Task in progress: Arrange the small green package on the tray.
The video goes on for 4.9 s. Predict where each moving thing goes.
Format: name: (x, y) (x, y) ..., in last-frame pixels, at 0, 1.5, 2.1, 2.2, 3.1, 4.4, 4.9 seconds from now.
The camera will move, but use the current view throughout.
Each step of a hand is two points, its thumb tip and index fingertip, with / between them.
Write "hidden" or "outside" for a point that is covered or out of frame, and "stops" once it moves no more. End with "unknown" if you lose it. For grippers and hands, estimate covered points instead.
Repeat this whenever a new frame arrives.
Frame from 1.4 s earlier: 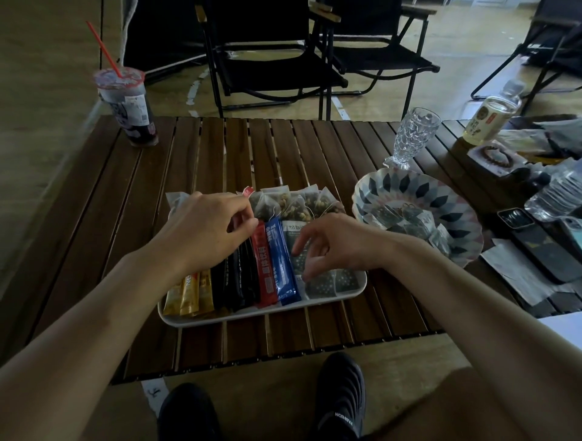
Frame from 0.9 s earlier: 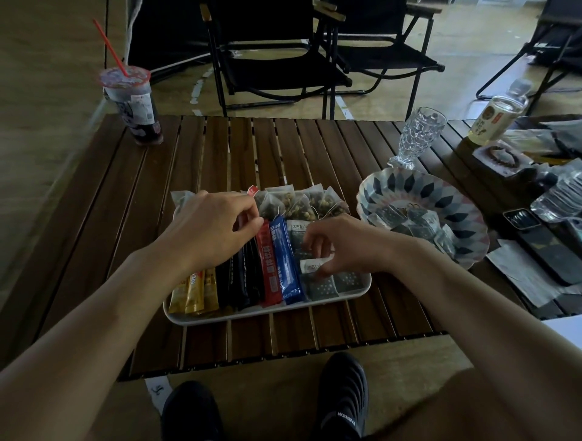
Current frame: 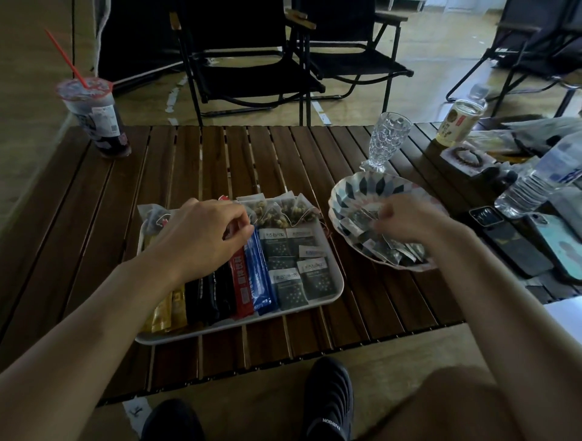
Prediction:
small green packet: hidden (323, 245) (319, 245) (318, 242) (309, 242) (302, 237) (302, 237)
left hand: (258, 227)/(251, 228) (217, 232)/(214, 234) (222, 232)/(218, 233) (223, 232)/(218, 232) (221, 230)/(216, 231) (275, 228)/(267, 229) (274, 233)/(266, 233)
right hand: (371, 224)/(380, 221) (312, 234)/(308, 225) (305, 234)/(298, 231) (307, 227)/(300, 225) (294, 256)/(298, 235) (380, 256)/(389, 234) (379, 241)/(388, 224)

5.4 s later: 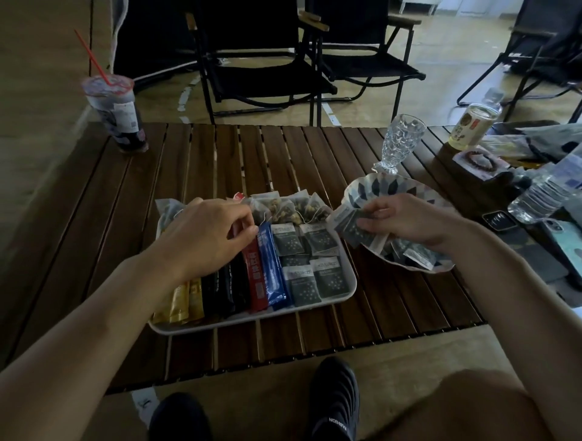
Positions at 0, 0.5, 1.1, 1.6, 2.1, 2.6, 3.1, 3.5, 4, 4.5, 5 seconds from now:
small green packet: (347, 223) (294, 254) (295, 260) stops
small green packet: (366, 235) (316, 264) (343, 241) (328, 258) (323, 258) stops
small green packet: hidden hidden hidden hidden hidden hidden (410, 222) (425, 206) (346, 241) (337, 261) (337, 269)
small green packet: hidden hidden hidden hidden hidden hidden (407, 224) (421, 209) (339, 239) (333, 260) (336, 264)
left hand: (262, 228)/(255, 229) (250, 224)/(243, 226) (249, 226)/(244, 227) (247, 229)/(241, 228) (249, 229)/(242, 232) (273, 226)/(267, 223) (281, 229)/(272, 230) (273, 229)/(265, 229) (247, 228)/(242, 229) stops
right hand: (359, 227)/(355, 221) (305, 254)/(307, 258) (337, 229)/(325, 229) (316, 257)/(313, 239) (313, 253)/(317, 236) (366, 225)/(368, 212) (393, 233)/(410, 224) (415, 210)/(424, 210) (349, 239)/(343, 233) (327, 262)/(325, 256) (328, 268)/(323, 255)

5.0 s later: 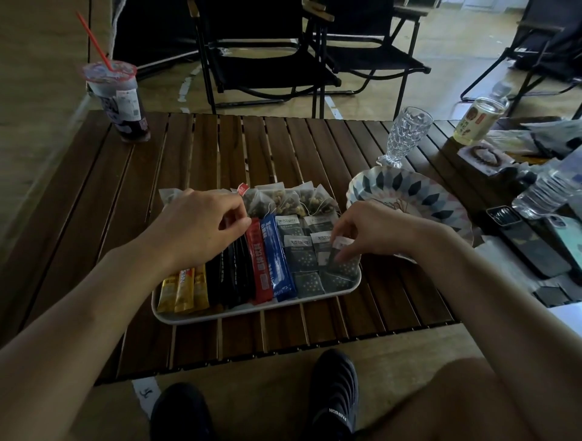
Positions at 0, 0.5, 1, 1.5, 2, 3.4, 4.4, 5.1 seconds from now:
small green packet: (342, 261) (338, 272) stops
small green packet: (341, 256) (319, 267) (310, 276) stops
small green packet: hidden hidden hidden (378, 210) (383, 209) (312, 230) stops
left hand: (255, 221)/(250, 220) (248, 220)/(244, 220) (247, 220)/(243, 219) (271, 219)/(263, 222) (270, 223)/(263, 225) (246, 219)/(241, 221) (288, 221)/(280, 223) (288, 225)/(279, 227)
right hand: (333, 260)/(327, 247) (316, 265)/(305, 255) (299, 272)/(297, 259) (367, 205)/(372, 199) (371, 214)/(384, 205) (314, 211)/(318, 203) (402, 235)/(417, 218) (419, 225)/(419, 215)

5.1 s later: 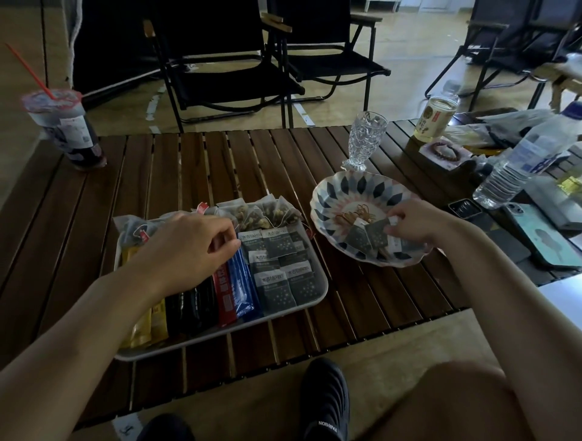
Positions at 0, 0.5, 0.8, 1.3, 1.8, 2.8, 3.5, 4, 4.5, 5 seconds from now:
small green packet: (380, 233) (362, 236) (362, 230) (317, 223) (295, 233) (292, 228) stops
small green packet: hidden hidden (364, 233) (318, 223) (296, 234) (301, 261) stops
small green packet: hidden (355, 254) (355, 254) (355, 254) (355, 254) (355, 254) (355, 254) (355, 254) (364, 243) (281, 255)
left hand: (243, 244)/(236, 245) (229, 243)/(224, 242) (225, 241)/(221, 242) (216, 242)/(210, 244) (211, 243)/(206, 245) (207, 247)/(204, 248) (210, 245)/(206, 248) (241, 241)/(234, 242) (240, 243)/(233, 245) (216, 245)/(210, 247)
right hand: (383, 227)/(383, 217) (361, 240)/(362, 222) (361, 233)/(360, 213) (325, 210)/(318, 200) (293, 221)/(286, 219) (290, 258)/(280, 245) (300, 265)/(292, 249) (376, 245)/(382, 232) (372, 256)/(370, 235) (296, 235)/(299, 240)

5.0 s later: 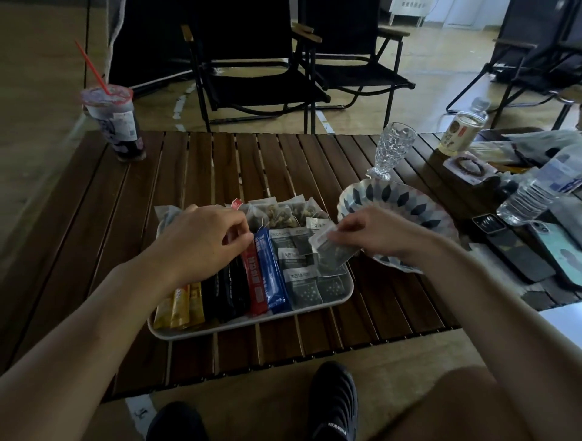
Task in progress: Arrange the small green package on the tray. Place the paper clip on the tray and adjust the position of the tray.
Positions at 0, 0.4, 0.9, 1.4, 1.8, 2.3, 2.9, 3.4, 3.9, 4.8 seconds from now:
small green packet: (331, 248) (309, 255) (306, 260) stops
large copper paper clip: (386, 225) (386, 225) (386, 225) (386, 225) (386, 225) (395, 231) (397, 233) (323, 236) stops
left hand: (257, 238)/(249, 240) (247, 236)/(241, 237) (254, 235)/(246, 237) (260, 235)/(252, 238) (269, 238)/(263, 237) (275, 240)/(266, 241) (269, 239)/(261, 241) (245, 236)/(240, 238) (243, 232)/(238, 233) (254, 238)/(247, 241)
right hand: (329, 235)/(330, 240) (305, 251)/(318, 251) (304, 255)/(311, 230) (328, 227)/(330, 223) (403, 236)/(409, 237) (397, 244)/(404, 241) (400, 242)/(407, 247) (330, 244)/(337, 255) (322, 238)/(332, 248) (396, 248)/(403, 243)

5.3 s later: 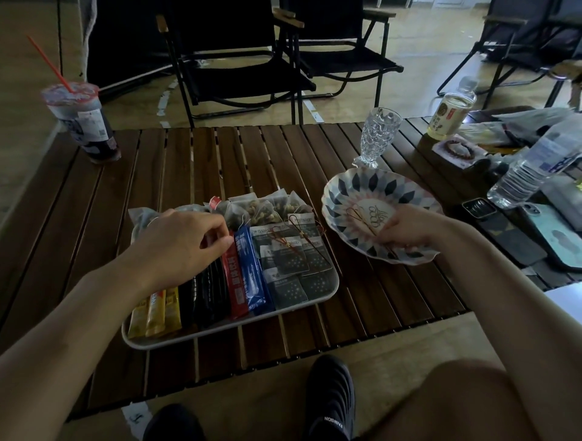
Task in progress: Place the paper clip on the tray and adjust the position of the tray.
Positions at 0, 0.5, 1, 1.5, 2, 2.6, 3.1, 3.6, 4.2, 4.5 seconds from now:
white rectangular tray: (231, 271) (231, 271) (231, 271) (231, 271) (231, 271) (231, 271) (231, 271) (231, 271) (234, 259) (235, 251)
large copper paper clip: (367, 224) (366, 221) (287, 255) (292, 260) stops
large copper paper clip: hidden hidden (347, 212) (355, 215) (361, 218) (330, 216) (294, 259) (287, 263) stops
left hand: (236, 240)/(231, 242) (208, 239)/(206, 242) (198, 234)/(196, 236) (204, 235)/(201, 237) (219, 232)/(214, 238) (211, 235)/(206, 239) (187, 236)/(185, 238) (118, 228)/(117, 237) (128, 258)/(130, 267) (133, 246)/(136, 256)
right hand: (376, 241)/(385, 241) (368, 228)/(370, 225) (290, 262)/(294, 263) (299, 246)/(315, 251) (363, 233)/(378, 237) (329, 224)/(336, 231) (295, 277)/(304, 280) (326, 250)/(336, 259) (326, 258)/(329, 269) (330, 253)/(330, 263)

